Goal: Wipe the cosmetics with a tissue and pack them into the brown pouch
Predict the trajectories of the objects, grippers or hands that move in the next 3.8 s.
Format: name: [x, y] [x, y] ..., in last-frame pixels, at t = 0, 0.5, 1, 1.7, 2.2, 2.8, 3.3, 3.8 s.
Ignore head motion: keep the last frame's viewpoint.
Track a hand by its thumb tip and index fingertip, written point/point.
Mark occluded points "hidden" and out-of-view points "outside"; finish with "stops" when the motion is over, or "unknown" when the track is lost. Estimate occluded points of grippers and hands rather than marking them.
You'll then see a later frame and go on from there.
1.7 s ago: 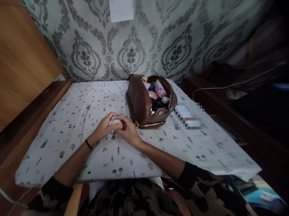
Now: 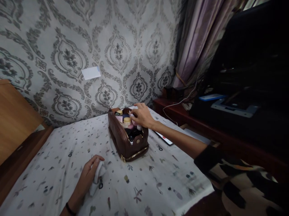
pink cosmetic tube: [134, 122] [132, 118] [131, 116] [131, 118] [132, 119] [130, 120] [133, 120] [133, 120]
right hand: [130, 117]/[130, 115] [129, 116]/[131, 115] [130, 115]/[132, 116] [128, 115]/[130, 116] [131, 114]/[131, 114] [129, 116]/[131, 119] [136, 110]/[134, 110] [148, 129]/[144, 130]

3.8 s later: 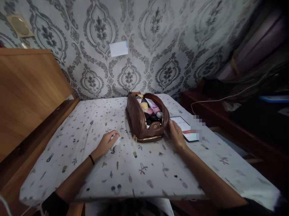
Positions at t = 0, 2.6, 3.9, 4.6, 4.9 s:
white tissue: [115, 142] [97, 106] hidden hidden hidden
brown leather pouch: [147, 118] [147, 118] [148, 119] [152, 116] [155, 118]
left hand: [119, 134]/[119, 137] [103, 103]/[103, 106] [138, 87]/[136, 88] [143, 93]/[147, 90] [144, 103]/[149, 96]
right hand: [170, 119]/[163, 119] [166, 118]/[161, 121] [145, 93]/[142, 89] [146, 93]/[145, 91] [152, 96]/[149, 94]

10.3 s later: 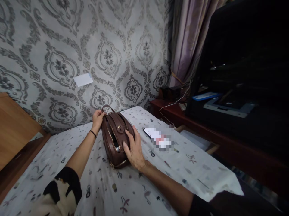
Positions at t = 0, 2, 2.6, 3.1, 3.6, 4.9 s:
right hand: [125, 142]/[125, 131] [125, 142]/[122, 130] [124, 142]/[122, 131] [124, 142]/[122, 131] [124, 142]/[122, 131] [115, 151]/[120, 134]

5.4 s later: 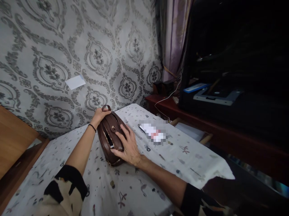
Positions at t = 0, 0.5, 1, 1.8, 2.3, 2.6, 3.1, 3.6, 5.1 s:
left hand: [112, 111]/[109, 112] [111, 110]/[108, 112] [112, 111]/[109, 113] [102, 117]/[101, 117] [101, 115]/[101, 118] [101, 116]/[101, 118] [110, 113]/[109, 111] [111, 111]/[109, 114] [101, 119]/[98, 121]

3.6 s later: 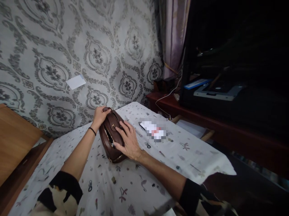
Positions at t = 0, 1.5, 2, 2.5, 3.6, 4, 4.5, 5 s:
left hand: [111, 110]/[109, 113] [102, 117]/[99, 120] unknown
right hand: [114, 142]/[115, 128] [114, 142]/[115, 128] [114, 142]/[115, 128] [114, 142]/[115, 128] [114, 141]/[115, 128] [113, 140]/[114, 127] [117, 137]/[118, 124] [117, 138]/[116, 127]

